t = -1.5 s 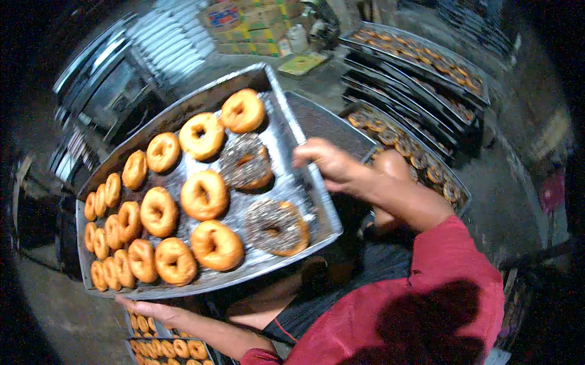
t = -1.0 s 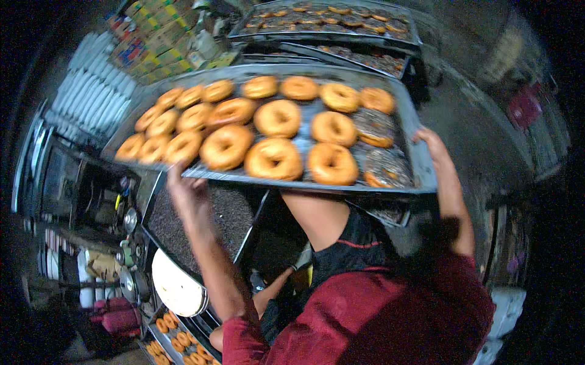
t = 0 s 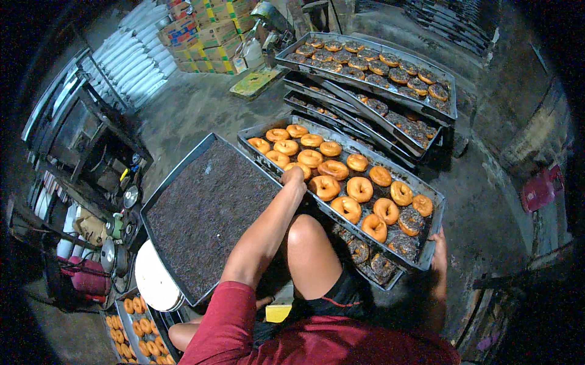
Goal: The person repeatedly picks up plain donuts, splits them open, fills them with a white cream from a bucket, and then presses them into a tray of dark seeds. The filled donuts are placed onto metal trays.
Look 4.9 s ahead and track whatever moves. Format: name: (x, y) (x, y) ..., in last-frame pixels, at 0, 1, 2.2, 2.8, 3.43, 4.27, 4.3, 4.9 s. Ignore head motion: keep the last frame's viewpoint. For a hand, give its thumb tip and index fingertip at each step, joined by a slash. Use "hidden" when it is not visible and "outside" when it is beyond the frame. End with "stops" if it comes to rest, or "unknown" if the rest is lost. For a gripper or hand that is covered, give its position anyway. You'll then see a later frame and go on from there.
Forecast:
metal tray of donuts: (343, 182) (371, 187) (382, 189) (365, 178) (338, 151) stops
ring donut: (259, 145) (259, 145) (259, 145) (259, 145) (290, 136) (223, 185) (223, 212) (160, 304)
ring donut: (277, 135) (277, 135) (277, 135) (277, 135) (277, 135) (199, 196) (180, 216) (149, 311)
left hand: (297, 167)/(289, 175) (276, 238)/(273, 237) (284, 216)/(281, 215) (293, 213)/(288, 213) (302, 215)/(297, 215) (236, 243)/(244, 222) (218, 242)/(227, 218) (189, 300)/(187, 280)
right hand: (431, 236)/(434, 218) (425, 231)/(432, 217) (411, 246)/(412, 247) (423, 236)/(430, 228) (276, 161)/(272, 156) (265, 198)/(240, 172) (258, 226)/(223, 207) (203, 297)/(179, 280)

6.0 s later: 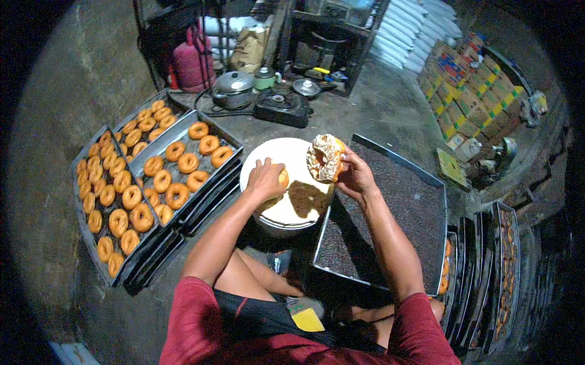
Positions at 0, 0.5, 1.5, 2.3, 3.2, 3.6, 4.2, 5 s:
ring donut: (326, 159) (353, 191) (432, 225) (412, 239) (427, 242) (419, 237) stops
ring donut: (277, 178) (321, 188) (389, 217) (385, 213) (369, 200) (370, 201) (411, 206) (430, 241)
left hand: (283, 187)/(282, 169) (315, 186)/(323, 167) (398, 231)/(398, 201) (390, 228)/(388, 211) (362, 212)/(368, 207) (363, 210)/(367, 204) (421, 198)/(422, 200) (386, 221)/(382, 214)
right hand: (340, 157)/(328, 138) (347, 211)/(349, 178) (425, 228)/(427, 203) (403, 242)/(402, 236) (428, 233)/(425, 236) (422, 229)/(422, 232) (443, 210)/(435, 201) (433, 243)/(433, 244)

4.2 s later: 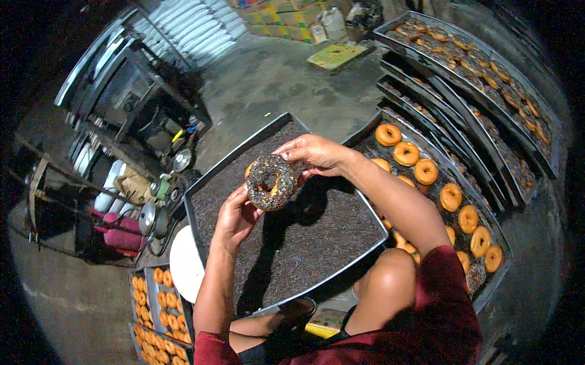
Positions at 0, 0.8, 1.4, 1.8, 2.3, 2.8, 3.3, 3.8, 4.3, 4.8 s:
ring donut: (271, 182) (366, 148) stops
ring donut: (388, 135) (387, 135) (404, 144) (274, 202) (184, 286) (189, 239) (171, 222) (164, 246) (199, 242) (276, 179)
ring donut: (406, 153) (406, 153) (404, 155) (260, 217) (191, 293) (176, 289) (182, 248) (192, 249) (209, 232) (248, 226)
left hand: (246, 185)/(257, 178) (232, 248)/(237, 237) (231, 257)/(234, 246) (231, 241)/(263, 218) (176, 297)/(183, 277) (164, 291)/(166, 282) (180, 252)/(173, 247) (166, 262)/(173, 245) (177, 246)/(189, 228) (241, 247)/(221, 225)
right hand: (282, 157)/(270, 158) (381, 138)/(383, 138) (401, 158)/(410, 146) (292, 221)/(271, 188) (185, 289)/(173, 266) (191, 242)/(185, 234) (167, 222)/(167, 211) (170, 256)/(152, 236) (209, 252)/(181, 241) (274, 190)/(266, 167)

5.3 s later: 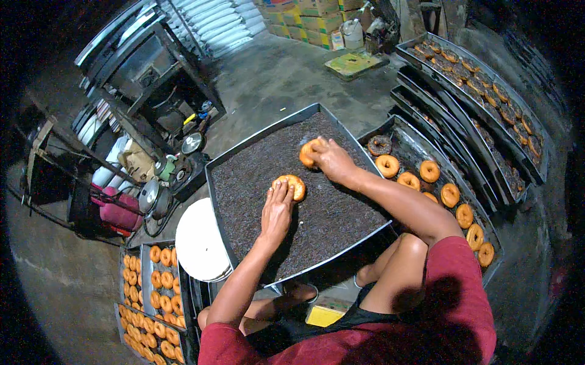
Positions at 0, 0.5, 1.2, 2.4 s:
ring donut: (312, 153) (377, 111) hidden (397, 137)
ring donut: (289, 188) (277, 198) (300, 167) (410, 152)
left hand: (290, 200)/(291, 184) (286, 211)/(288, 197) (293, 155)/(304, 154) (281, 206)/(286, 197)
right hand: (315, 163)/(310, 158) (384, 111)/(381, 107) (381, 126)/(376, 122) (426, 149)/(425, 148)

